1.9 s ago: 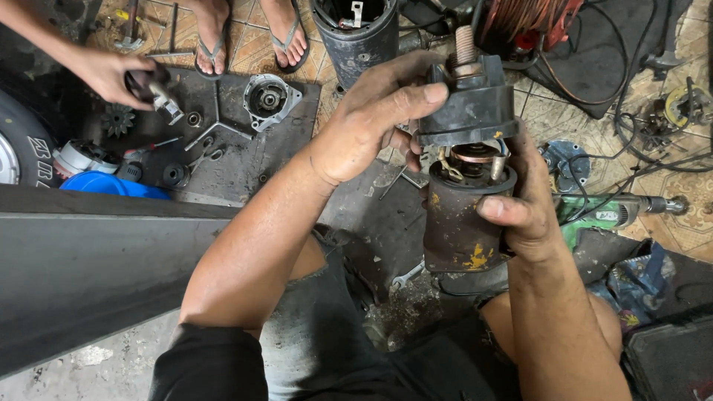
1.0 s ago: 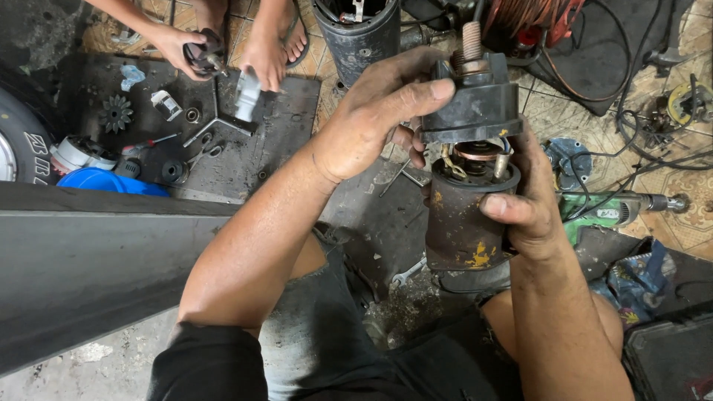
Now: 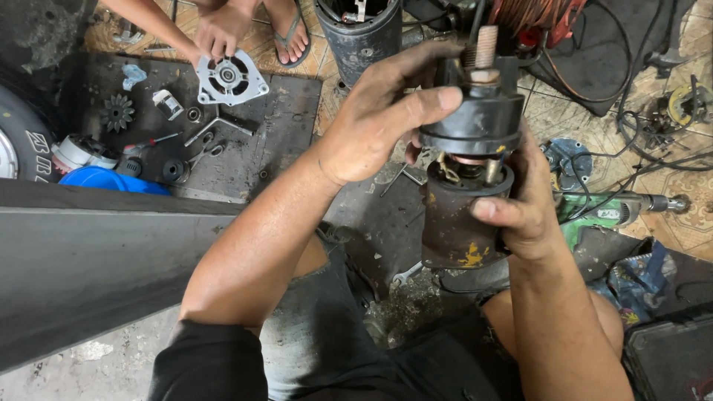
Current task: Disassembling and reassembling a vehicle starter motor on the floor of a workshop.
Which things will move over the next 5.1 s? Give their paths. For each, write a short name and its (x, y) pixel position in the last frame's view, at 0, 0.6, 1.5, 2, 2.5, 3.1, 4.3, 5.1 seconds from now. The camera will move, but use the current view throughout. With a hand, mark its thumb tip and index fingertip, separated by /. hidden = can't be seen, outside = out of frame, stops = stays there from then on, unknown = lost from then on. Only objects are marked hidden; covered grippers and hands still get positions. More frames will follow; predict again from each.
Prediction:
left hand: (448, 100)/(470, 53) (454, 103)/(466, 49) (463, 102)/(471, 49) (464, 106)/(472, 53) (465, 105)/(474, 53) (466, 107)/(476, 53) (464, 106)/(473, 55) (466, 84)/(445, 106)
right hand: (478, 210)/(474, 102) (486, 207)/(482, 110) (491, 198)/(482, 114) (490, 199)/(476, 116) (492, 199)/(476, 118) (489, 201)/(473, 111) (490, 198)/(469, 112) (505, 176)/(448, 147)

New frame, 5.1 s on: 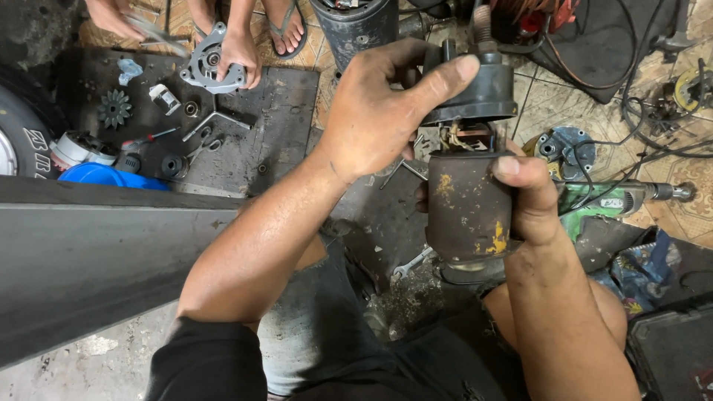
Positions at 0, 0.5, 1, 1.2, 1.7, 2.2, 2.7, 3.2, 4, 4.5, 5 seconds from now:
starter solenoid with black cap and yellow paint flecks: (470, 154) (469, 153) (476, 153) (480, 156) (484, 162) (484, 156) (469, 158) (469, 162) (484, 168) (473, 175) (459, 188)
left hand: (463, 73)/(443, 98) (458, 66)/(453, 102) (459, 64)/(447, 115) (465, 64)/(451, 121) (449, 69)/(462, 88) (449, 73)/(459, 86) (441, 85)/(458, 78) (442, 87)/(461, 81) (457, 106)/(469, 86) (462, 123)/(461, 84) (448, 156)/(468, 90)
right hand: (504, 168)/(447, 139) (499, 159)/(445, 134) (512, 146)/(452, 136) (503, 164)/(455, 139) (518, 174)/(450, 146) (534, 160)/(456, 131) (510, 156)/(443, 129) (489, 198)/(456, 122) (510, 196)/(479, 113) (495, 207)/(461, 123) (468, 237)/(474, 119)

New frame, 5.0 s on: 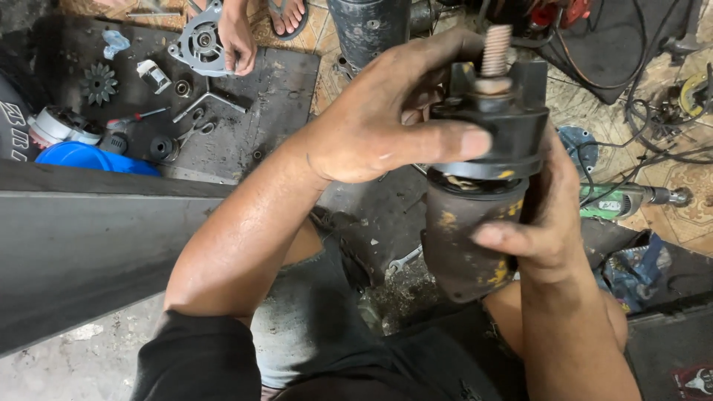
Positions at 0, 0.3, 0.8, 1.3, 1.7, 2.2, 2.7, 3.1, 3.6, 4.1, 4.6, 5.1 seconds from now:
starter solenoid with black cap and yellow paint flecks: (481, 184) (491, 180) (487, 175) (514, 161) (532, 195) (509, 177) (427, 262) (404, 266) (396, 258) (409, 256) (417, 259) (411, 265)
left hand: (478, 149)/(505, 76) (497, 126)/(493, 75) (480, 91)/(493, 78) (464, 28)/(456, 86) (493, 120)/(529, 64) (499, 123)/(534, 78) (409, 299)/(449, 211) (393, 279)/(407, 229) (385, 256)/(390, 231) (311, 213)/(303, 190) (275, 314)/(265, 305) (288, 292)/(276, 293)
right hand: (485, 235)/(498, 109) (523, 216)/(499, 117) (507, 206)/(508, 93) (544, 203)/(533, 95) (568, 201)/(533, 93) (515, 221)/(547, 93) (425, 322)/(489, 228) (415, 304)/(434, 240) (388, 280)/(419, 234) (383, 287)/(422, 234) (404, 301)/(414, 244) (374, 284)/(422, 246)

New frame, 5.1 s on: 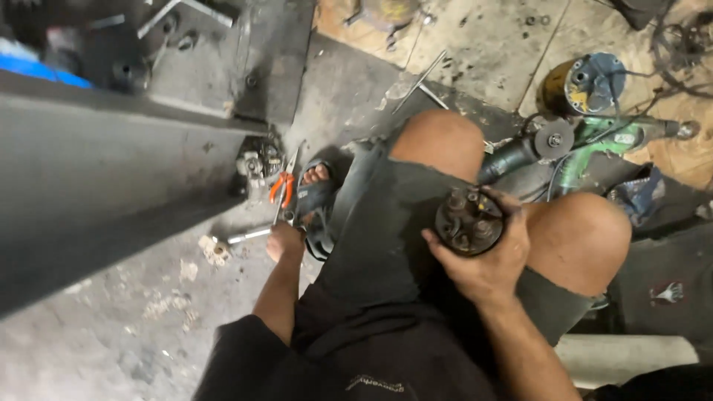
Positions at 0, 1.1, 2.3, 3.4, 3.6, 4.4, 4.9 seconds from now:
starter solenoid with black cap and yellow paint flecks: (470, 221) (482, 223) (480, 220) (484, 220) (486, 220) (479, 222) (474, 216)
Y-shaped three-way socket wrench: (267, 231) (267, 231) (265, 226) (330, 239) (442, 254) (432, 235) (441, 254)
silver combination wrench: (286, 225) (447, 240) (297, 250) (297, 250) (297, 250) (297, 250) hidden
left hand: (300, 231)/(287, 232) (457, 259)/(465, 231) (270, 228)/(262, 224) (342, 233)/(334, 231) (426, 224)/(406, 216) (417, 212)/(427, 182) (418, 196)/(427, 203)
right hand: (423, 240)/(486, 199) (439, 242)/(493, 197) (454, 252)/(504, 194) (457, 250)/(488, 196) (461, 252)/(496, 196) (455, 251)/(486, 202) (440, 247)/(488, 197)

